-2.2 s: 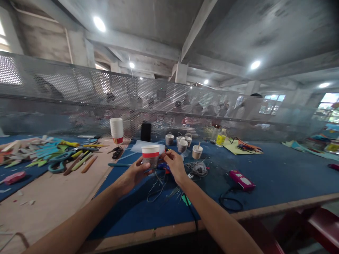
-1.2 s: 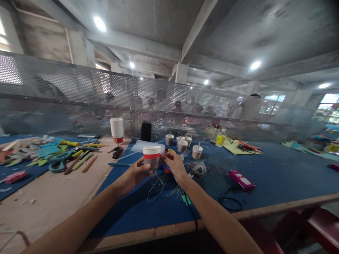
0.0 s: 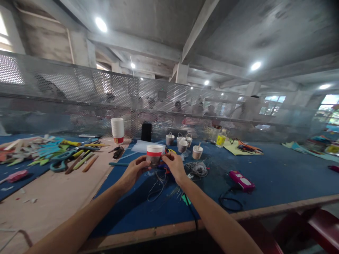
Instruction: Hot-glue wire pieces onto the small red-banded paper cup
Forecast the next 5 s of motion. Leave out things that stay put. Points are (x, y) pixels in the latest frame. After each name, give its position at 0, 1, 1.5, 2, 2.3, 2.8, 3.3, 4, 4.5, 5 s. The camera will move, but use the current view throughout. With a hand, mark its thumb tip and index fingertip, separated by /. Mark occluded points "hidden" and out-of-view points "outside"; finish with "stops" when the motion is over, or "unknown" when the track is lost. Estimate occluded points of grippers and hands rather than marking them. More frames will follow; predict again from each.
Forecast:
small red-banded paper cup: (154, 155) (152, 156) (152, 156) (150, 155) (147, 154) stops
blue hot glue gun: (163, 168) (163, 168) (163, 168) (163, 168) (163, 168) (163, 168) (167, 170) (173, 152) (173, 150) (171, 160)
left hand: (152, 161)/(154, 157) (154, 164)/(155, 159) (154, 164)/(156, 159) (153, 161)/(156, 155) (151, 161)/(151, 155) (147, 158)/(147, 155) (148, 159)/(147, 157) (148, 158)/(147, 156) (149, 160)/(149, 155) (150, 160)/(151, 155)
right hand: (162, 156)/(163, 159) (160, 158)/(160, 161) (160, 158)/(161, 161) (161, 156)/(160, 160) (154, 164)/(155, 163) (156, 165)/(157, 167) (169, 171)/(177, 174) (175, 155)/(176, 157) (171, 158)/(169, 159) (165, 166)/(165, 165)

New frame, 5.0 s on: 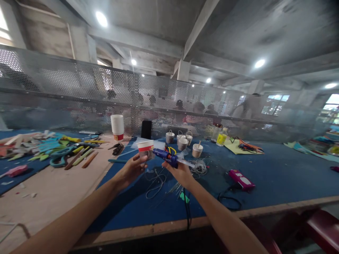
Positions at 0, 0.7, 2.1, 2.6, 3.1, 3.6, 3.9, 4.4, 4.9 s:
blue hot glue gun: (168, 157) (167, 160) (168, 159) (168, 158) (169, 157) (170, 156) (170, 155) (172, 150) (170, 156)
right hand: (164, 163)/(164, 162) (163, 165)/(166, 165) (163, 165)/(168, 165) (165, 164)/(167, 164) (165, 163)/(166, 163) (166, 162)/(167, 159) (166, 161)/(167, 160) (169, 156)/(170, 157) (170, 160)/(174, 166)

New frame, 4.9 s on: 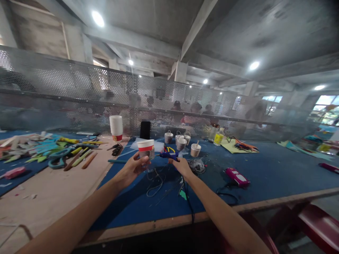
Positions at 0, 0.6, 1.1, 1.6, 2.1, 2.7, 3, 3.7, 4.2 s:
small red-banded paper cup: (146, 150) (146, 150) (145, 150) (148, 151) (149, 152) (150, 153) stops
blue hot glue gun: (169, 155) (165, 164) stops
left hand: (149, 158)/(148, 153) (149, 156)/(148, 151) (148, 156)/(146, 151) (149, 157)/(151, 151) (149, 157)/(152, 151) (150, 158)/(154, 152) (151, 158)/(154, 152) (150, 160)/(156, 154) (150, 160)/(156, 155)
right hand: (169, 159)/(173, 165) (167, 160)/(168, 158) (156, 156)/(157, 158) (162, 150)/(161, 154) stops

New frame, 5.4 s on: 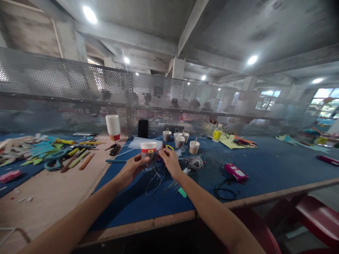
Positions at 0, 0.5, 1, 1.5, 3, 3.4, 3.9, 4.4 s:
small red-banded paper cup: (148, 152) (146, 152) (141, 148) stops
blue hot glue gun: (159, 162) (159, 162) (159, 162) (165, 162) (164, 151) (162, 155) stops
left hand: (150, 158)/(153, 153) (148, 156)/(150, 152) (144, 153)/(145, 151) (145, 155)/(144, 153) stops
right hand: (159, 151)/(159, 156) (158, 151)/(156, 156) (148, 164)/(150, 170) (168, 164)/(175, 164) (162, 159)/(162, 159) (161, 160)/(161, 157) (160, 162)/(162, 155) (161, 162)/(163, 154)

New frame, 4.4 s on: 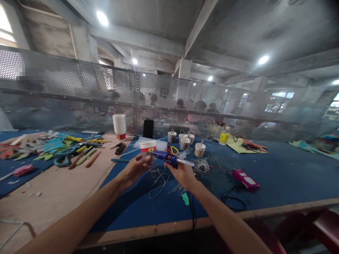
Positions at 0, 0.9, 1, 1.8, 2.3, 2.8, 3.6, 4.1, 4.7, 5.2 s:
blue hot glue gun: (168, 158) (169, 157) (169, 157) (170, 157) (170, 156) (171, 155) (171, 159) (171, 162) (165, 164) (165, 164)

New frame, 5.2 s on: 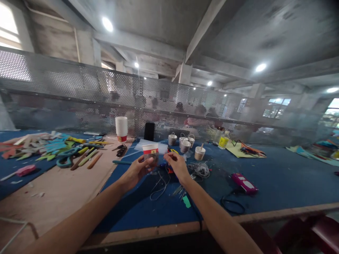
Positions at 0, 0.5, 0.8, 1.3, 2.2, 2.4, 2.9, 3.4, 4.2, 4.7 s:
small red-banded paper cup: (151, 154) (154, 157) (154, 157) (155, 156) (157, 157) (157, 158) (157, 157) (159, 155) (157, 157) (154, 156)
left hand: (154, 160)/(155, 155) (156, 161)/(158, 156) (155, 161)/(159, 156) (156, 161)/(160, 156) (157, 164)/(161, 157) (157, 165)/(161, 158) (157, 164)/(161, 158) (157, 162)/(158, 157) (159, 166)/(158, 158) (157, 162)/(158, 157)

